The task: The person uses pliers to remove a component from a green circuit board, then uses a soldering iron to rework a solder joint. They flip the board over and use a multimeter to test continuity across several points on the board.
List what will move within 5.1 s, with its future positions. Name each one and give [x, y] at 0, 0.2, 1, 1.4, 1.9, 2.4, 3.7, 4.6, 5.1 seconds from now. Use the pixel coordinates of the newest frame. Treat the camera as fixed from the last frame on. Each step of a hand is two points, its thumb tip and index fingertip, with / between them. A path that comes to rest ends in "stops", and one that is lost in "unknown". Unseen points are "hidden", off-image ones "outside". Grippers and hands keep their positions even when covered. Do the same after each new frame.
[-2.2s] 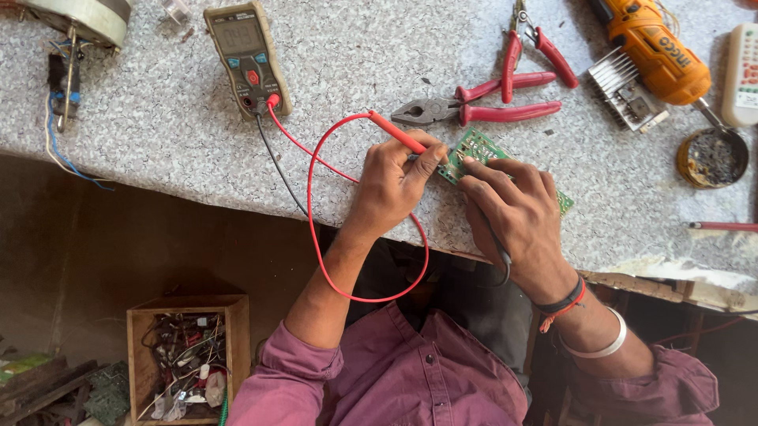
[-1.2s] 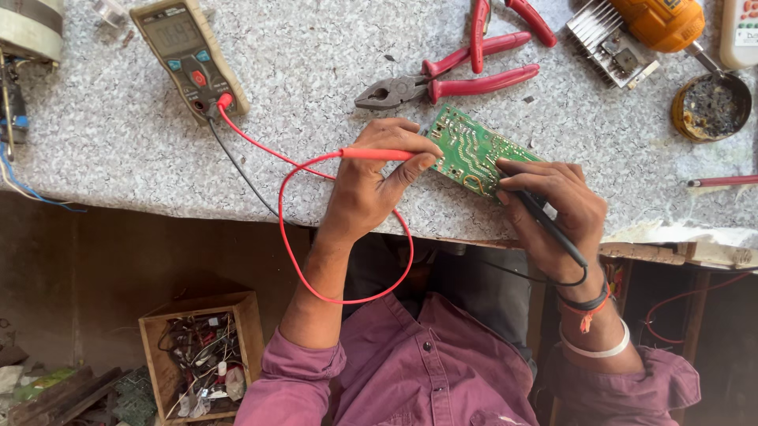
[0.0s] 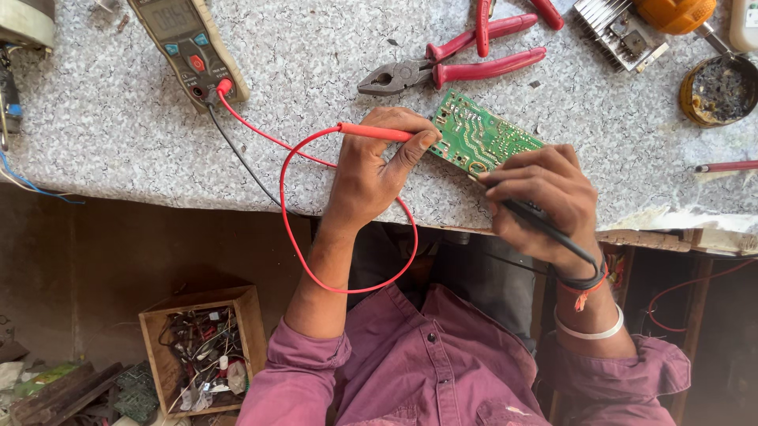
red multimeter probe: [381, 133] [381, 132] [385, 135] [390, 138] [387, 133] [398, 146] [392, 130] [393, 131] [396, 135]
black multimeter probe: [535, 220] [528, 231] [566, 190] [523, 174] [516, 168] [507, 174] [504, 171] [495, 191] [511, 174]
right hand: [491, 200]/[496, 196] [486, 203]/[488, 203] [509, 159]/[514, 151] [476, 152]/[479, 138] [471, 147]/[475, 136] [472, 150]/[472, 136] [470, 149]/[470, 134] [467, 157]/[464, 142] [479, 154]/[478, 140]

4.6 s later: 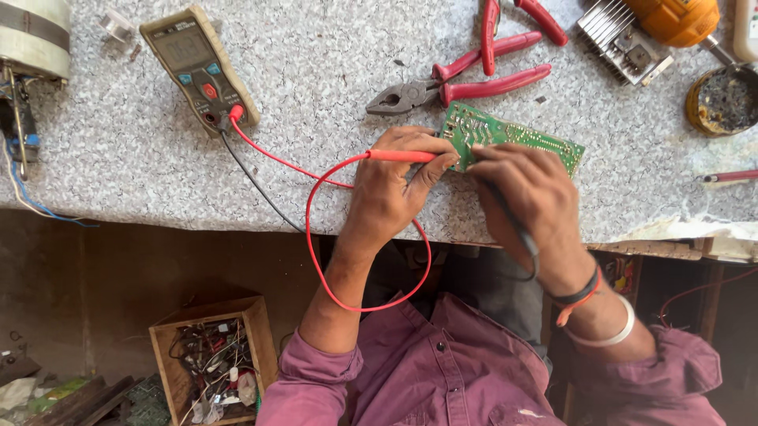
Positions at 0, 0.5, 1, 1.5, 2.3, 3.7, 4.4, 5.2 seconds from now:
red multimeter probe: [405, 156] [409, 162] [427, 173] [440, 176] [430, 175] [428, 180] [430, 186] [456, 184]
black multimeter probe: [508, 213] [523, 197] [566, 221] [590, 228] [583, 233] [575, 233] [578, 236] [600, 227]
left hand: [454, 162]/[448, 152] [457, 161]/[454, 155] [486, 175]/[485, 169] [502, 178]/[500, 170] [493, 183]/[492, 175] [491, 188]/[485, 175] [495, 192]/[492, 180] [514, 184]/[509, 175]
right hand: [479, 179]/[476, 166] [491, 177]/[490, 164] [524, 195]/[535, 184] [557, 211]/[565, 194] [546, 212]/[552, 199] [533, 217]/[542, 200] [540, 216]/[548, 200] [571, 216]/[582, 196]

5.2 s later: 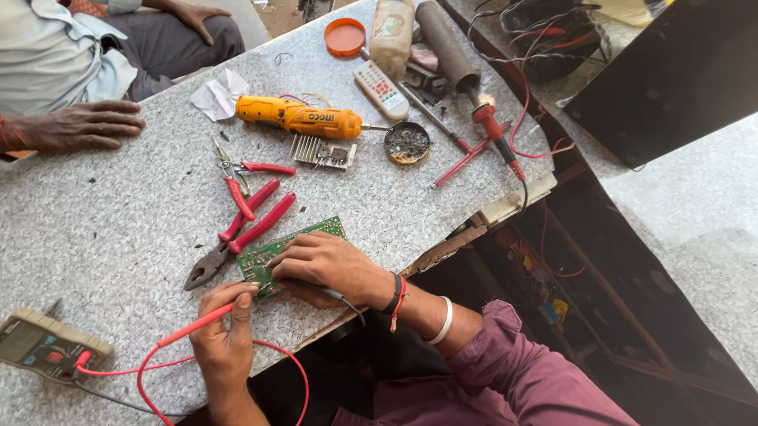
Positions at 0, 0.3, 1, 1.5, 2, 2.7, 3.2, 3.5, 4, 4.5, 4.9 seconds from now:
green circuit board: [290, 252] [290, 252] [290, 252] [287, 263] [293, 258] [283, 259] [281, 262] stops
red multimeter probe: [204, 321] [203, 320] [198, 325] [185, 339] [187, 336] [183, 330] [176, 335] [168, 339] [162, 339] [165, 338] [168, 336]
black multimeter probe: [310, 285] [309, 285] [308, 288] [303, 290] [334, 257] [329, 255] [333, 254] [333, 253] [331, 255] [333, 254] [341, 251]
left hand: [250, 293]/[251, 288] [248, 294]/[250, 288] [244, 295]/[247, 290] [218, 318]/[216, 314] [219, 313]/[219, 309] [205, 310]/[200, 297] [197, 313]/[195, 299] [189, 314]/[188, 302] [185, 320]/[186, 301] [189, 317]/[190, 301] [194, 313]/[192, 301]
right hand: [287, 291]/[277, 279] [285, 291]/[275, 279] [285, 292]/[275, 278] [266, 275]/[263, 272] [298, 249]/[301, 241] [295, 251]/[293, 243] [296, 249]/[297, 242] [297, 249]/[297, 241] [294, 251]/[294, 241] [295, 253]/[297, 243] [302, 251]/[299, 243]

